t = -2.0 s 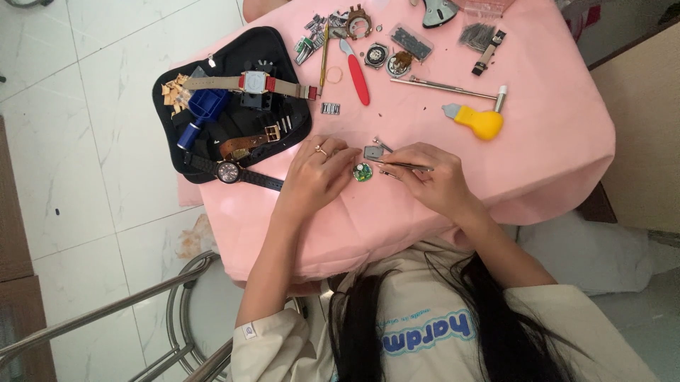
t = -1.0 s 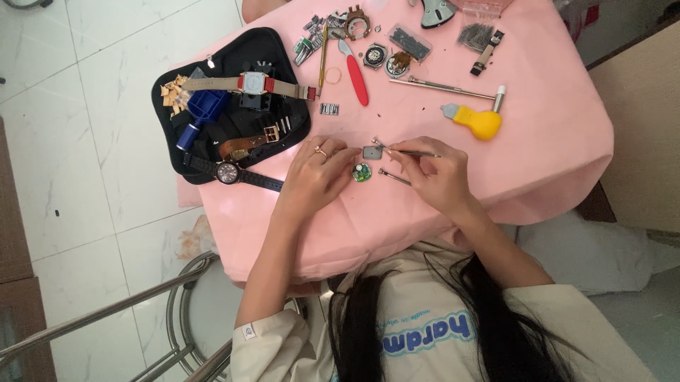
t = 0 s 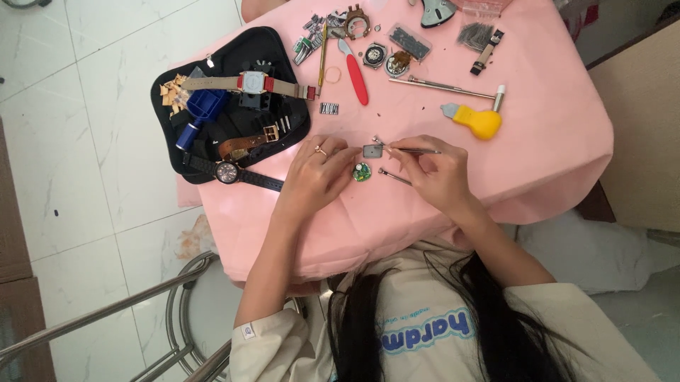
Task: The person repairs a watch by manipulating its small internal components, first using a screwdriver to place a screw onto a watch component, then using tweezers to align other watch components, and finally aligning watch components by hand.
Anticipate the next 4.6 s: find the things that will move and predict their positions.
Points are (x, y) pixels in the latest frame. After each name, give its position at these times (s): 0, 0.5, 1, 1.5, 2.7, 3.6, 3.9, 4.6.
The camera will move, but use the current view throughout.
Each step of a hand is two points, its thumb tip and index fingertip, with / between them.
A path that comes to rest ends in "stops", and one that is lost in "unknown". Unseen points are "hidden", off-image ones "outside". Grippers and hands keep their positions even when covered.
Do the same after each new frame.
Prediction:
left hand: (355, 162)/(358, 152) (361, 175)/(369, 151) (361, 175)/(371, 151) (368, 171)/(370, 161) (361, 166)/(360, 164) (359, 166)/(359, 163) (361, 177)/(363, 167) (360, 177)/(362, 169)
right hand: (393, 149)/(394, 149) (393, 152)/(395, 151) (392, 155)/(394, 154) (388, 166)/(390, 165) (389, 165)/(390, 164) (394, 160)/(393, 160) stops

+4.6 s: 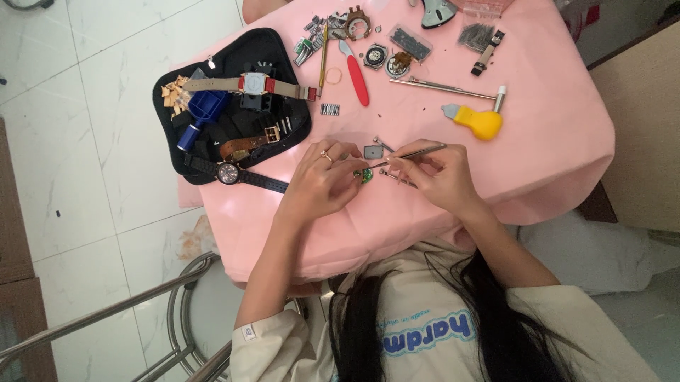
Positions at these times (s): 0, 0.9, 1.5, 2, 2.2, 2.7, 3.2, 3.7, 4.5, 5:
left hand: (360, 177)/(362, 169) (361, 178)/(362, 170) (361, 177)/(362, 171) (362, 177)/(363, 170) (362, 177)/(364, 168) (372, 166)/(368, 158) stops

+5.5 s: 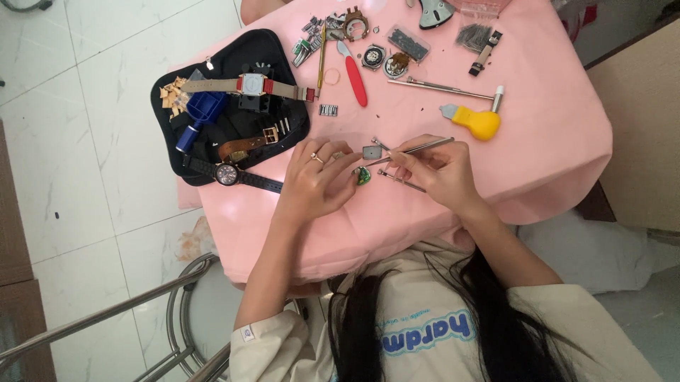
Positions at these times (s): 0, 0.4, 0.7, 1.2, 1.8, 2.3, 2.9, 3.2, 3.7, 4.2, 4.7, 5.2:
left hand: (358, 166)/(360, 155) (360, 178)/(363, 162) (366, 185)/(364, 164) (367, 183)/(365, 164) (368, 183)/(365, 164) (371, 177)/(369, 164) (372, 180)/(364, 160) (374, 190)/(360, 162) (369, 184)/(361, 165) stops

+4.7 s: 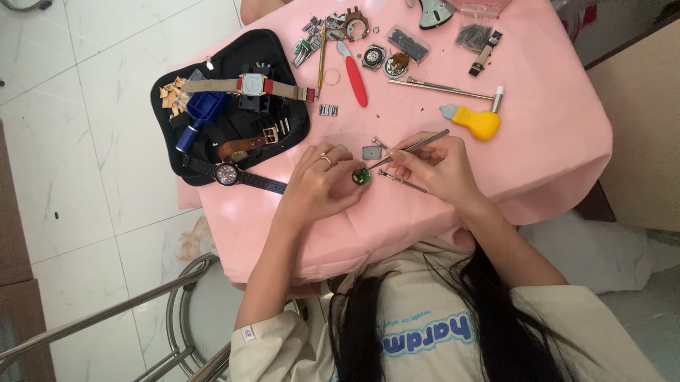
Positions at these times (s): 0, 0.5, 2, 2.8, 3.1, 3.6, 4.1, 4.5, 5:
metal tweezers: (408, 150) (409, 149) (408, 151) (408, 150) (408, 150) (407, 151) (410, 151) (430, 136) (428, 137)
left hand: (365, 185)/(362, 166) (364, 185)/(362, 166) (365, 185)/(363, 166) (365, 184)/(363, 166) (366, 184)/(364, 166) (365, 186)/(363, 166) (364, 183)/(364, 167) (363, 181)/(368, 147) (357, 165)/(360, 147)
right hand: (396, 157)/(395, 156) (396, 156)/(396, 155) (395, 158)/(395, 156) (394, 157)/(394, 155) (395, 157)/(395, 155) (393, 158)/(393, 155) (392, 157)/(392, 154) (420, 137)/(422, 130) (417, 151)/(413, 134)

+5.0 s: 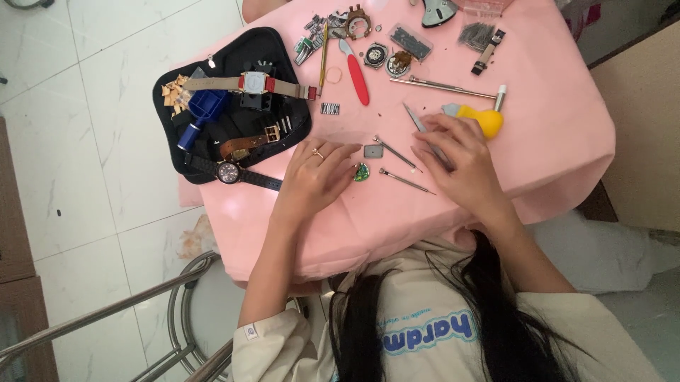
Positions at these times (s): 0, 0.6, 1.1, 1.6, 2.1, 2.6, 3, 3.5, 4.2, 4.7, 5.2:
metal tweezers: (426, 135) (414, 115) stops
silver precision screwdriver: (398, 155) (399, 149) (406, 146) (404, 142) (407, 141) (392, 133) (394, 131) (387, 143) (377, 157) stops
right hand: (417, 149)/(413, 132) (400, 151)/(400, 144) (408, 159)/(400, 144) (409, 153)/(396, 130) (411, 149)/(397, 122) (405, 149)/(410, 97) (386, 143)/(384, 119) (379, 151)/(377, 141) (375, 159)/(370, 154) (371, 161)/(369, 157) (369, 162)/(367, 156)

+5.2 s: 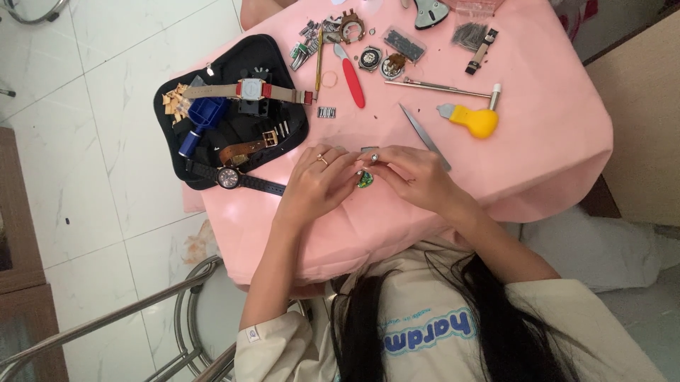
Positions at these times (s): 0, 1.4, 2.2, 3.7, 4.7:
silver precision screwdriver: (372, 162) (398, 143) stops
silver precision screwdriver: hidden (401, 180) (407, 202) (373, 164) (378, 158)
right hand: (369, 164)/(366, 158) (418, 192)/(412, 187) (416, 206)/(415, 199) (370, 167)/(372, 164) (374, 162)/(374, 162)

